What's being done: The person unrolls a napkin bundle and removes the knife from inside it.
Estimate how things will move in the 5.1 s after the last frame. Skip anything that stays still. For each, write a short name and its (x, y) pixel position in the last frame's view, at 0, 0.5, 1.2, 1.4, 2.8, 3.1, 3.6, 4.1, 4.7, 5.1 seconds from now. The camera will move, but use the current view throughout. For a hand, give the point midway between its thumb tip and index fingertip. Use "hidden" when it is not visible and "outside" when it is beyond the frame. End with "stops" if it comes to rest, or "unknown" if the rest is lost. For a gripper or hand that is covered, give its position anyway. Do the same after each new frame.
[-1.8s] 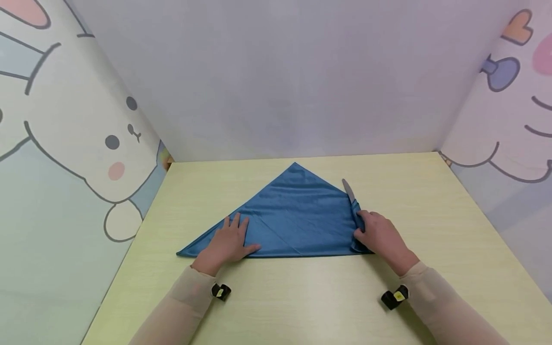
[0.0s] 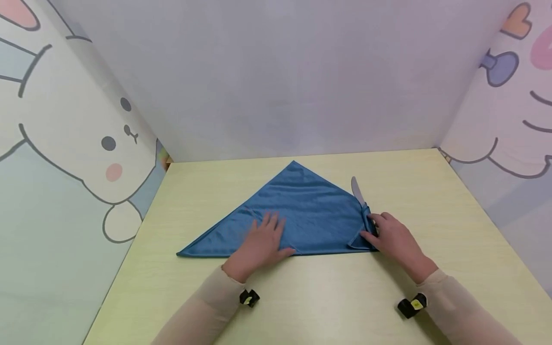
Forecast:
silver table knife: (361, 201) (361, 202) (368, 201) (368, 202) (372, 206) stops
left hand: (289, 236) (324, 245) unknown
right hand: (370, 228) (373, 226) (381, 226) (382, 226) (362, 246) (360, 247) (362, 243) (380, 230) (405, 227) (414, 225)

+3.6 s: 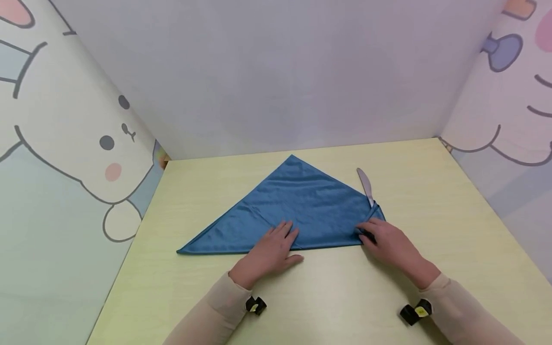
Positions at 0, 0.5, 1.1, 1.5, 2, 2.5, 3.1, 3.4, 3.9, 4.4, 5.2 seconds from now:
right hand: (361, 236) (379, 222) (404, 220) (413, 217) (421, 226) (426, 232) (423, 225) (397, 218) (385, 218) (383, 221) (381, 220)

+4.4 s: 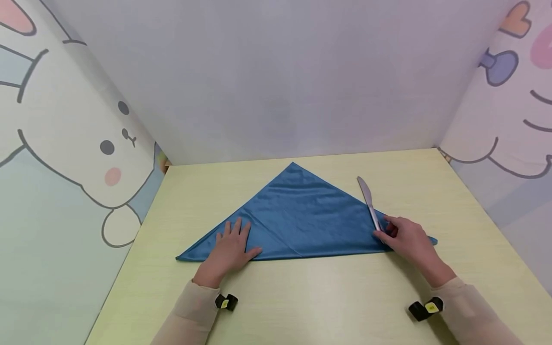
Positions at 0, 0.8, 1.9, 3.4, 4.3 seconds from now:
silver table knife: (371, 208) (370, 208) (366, 209) (363, 208) (381, 186)
right hand: (383, 230) (381, 229) (378, 228) (376, 229) (391, 206)

